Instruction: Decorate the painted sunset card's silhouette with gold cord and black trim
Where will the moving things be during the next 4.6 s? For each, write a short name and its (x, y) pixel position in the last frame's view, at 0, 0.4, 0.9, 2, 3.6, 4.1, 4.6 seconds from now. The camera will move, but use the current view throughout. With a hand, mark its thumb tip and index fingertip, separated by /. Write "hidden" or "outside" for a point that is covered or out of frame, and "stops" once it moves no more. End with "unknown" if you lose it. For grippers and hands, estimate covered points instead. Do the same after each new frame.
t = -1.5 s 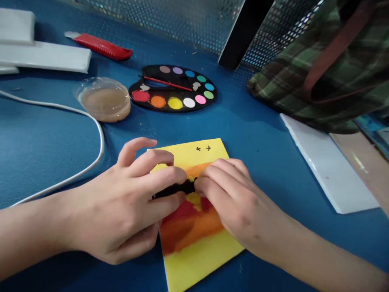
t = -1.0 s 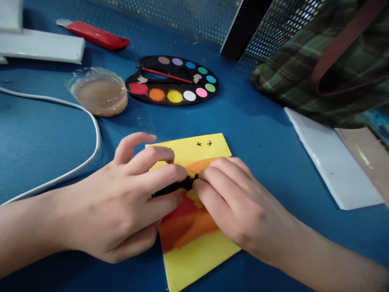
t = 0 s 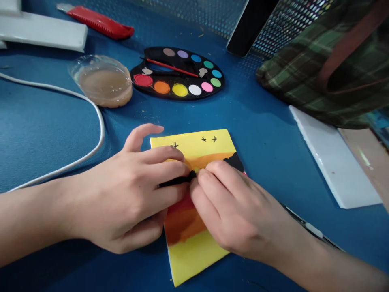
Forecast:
left hand: (169, 204)/(175, 204) (169, 202)/(183, 198) (168, 205)/(186, 198) (170, 210)/(167, 206) (174, 205)/(192, 194) (175, 204)/(190, 193) (178, 209)/(192, 190)
right hand: (203, 189)/(201, 195) (218, 182)/(211, 194) (222, 177)/(218, 197) (209, 196)/(203, 200) unknown

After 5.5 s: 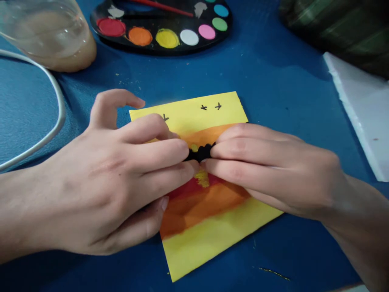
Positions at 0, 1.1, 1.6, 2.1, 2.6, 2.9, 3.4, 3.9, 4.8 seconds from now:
left hand: (168, 195)/(195, 169) (165, 195)/(190, 176) (170, 194)/(193, 172) (168, 192)/(191, 173) (166, 190)/(187, 177) (167, 189)/(187, 177) (171, 189)/(194, 175) stops
right hand: (221, 170)/(213, 181) (219, 170)/(218, 176) (221, 172)/(219, 177) (228, 168)/(220, 181) (230, 167)/(221, 184) (225, 168)/(220, 178) (229, 165)/(235, 177) (235, 166)/(234, 180) (238, 164)/(232, 178)

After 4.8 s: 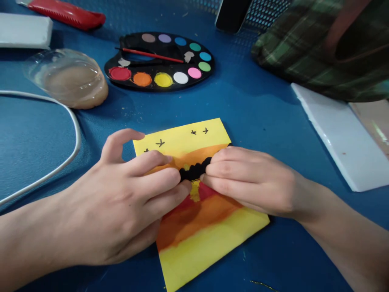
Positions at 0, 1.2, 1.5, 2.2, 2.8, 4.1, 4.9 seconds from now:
left hand: (169, 206)/(185, 193) (161, 205)/(186, 190) (163, 203)/(185, 190) (161, 206)/(185, 190) stops
right hand: (219, 183)/(217, 193) (217, 174)/(213, 183) (215, 169)/(219, 177) (217, 172)/(229, 178) (220, 174)/(220, 180) stops

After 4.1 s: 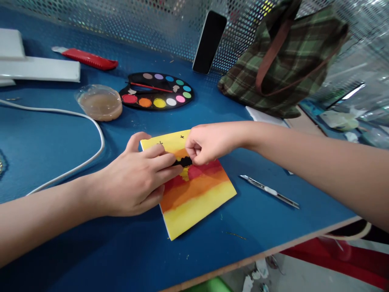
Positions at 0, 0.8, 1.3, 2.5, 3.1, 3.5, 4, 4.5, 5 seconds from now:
left hand: (165, 180)/(181, 173) (166, 181)/(182, 173) (166, 182)/(183, 172) (165, 183)/(182, 172) (168, 181)/(183, 170) (165, 183)/(183, 171) (163, 182)/(183, 169) (154, 169)/(169, 166) (149, 174)/(164, 178)
right hand: (203, 160)/(201, 165) (203, 161)/(202, 164) (199, 161)/(201, 163) (193, 165)/(201, 166) (198, 162)/(201, 163) (199, 161)/(200, 163) (200, 172)/(219, 177) (200, 171)/(199, 178) (175, 168)/(179, 173)

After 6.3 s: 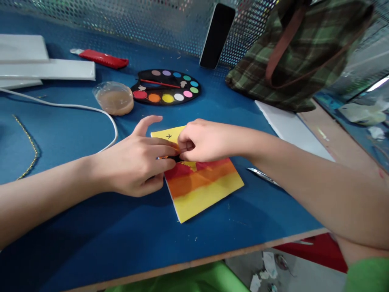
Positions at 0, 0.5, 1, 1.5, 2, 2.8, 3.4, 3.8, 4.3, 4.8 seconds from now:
left hand: (164, 168)/(168, 173) (164, 168)/(171, 172) (170, 161)/(177, 166) (169, 166)/(178, 170) (163, 165)/(179, 167) (164, 167)/(180, 167) (160, 165)/(177, 169) (151, 163)/(173, 174) (153, 160)/(165, 172) (153, 163)/(163, 175)
right hand: (186, 157)/(190, 159) (189, 145)/(189, 144) (243, 138)/(229, 128) (219, 158)/(208, 159) (188, 160)/(189, 161) (185, 161)/(186, 160) (189, 160)/(181, 169) (193, 164)/(177, 166) stops

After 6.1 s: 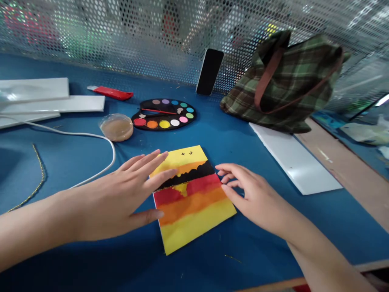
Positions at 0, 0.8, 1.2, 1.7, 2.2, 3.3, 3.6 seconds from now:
left hand: (160, 211)/(176, 174) (164, 201)/(182, 189) (164, 202)/(180, 191) (167, 210)/(179, 190) (166, 208)/(181, 189) (169, 208)/(180, 189) (174, 211)/(179, 189)
right hand: (223, 183)/(215, 170) (222, 183)/(213, 178) (219, 186)/(209, 183) (214, 191)/(204, 186) (196, 200)/(189, 189) stops

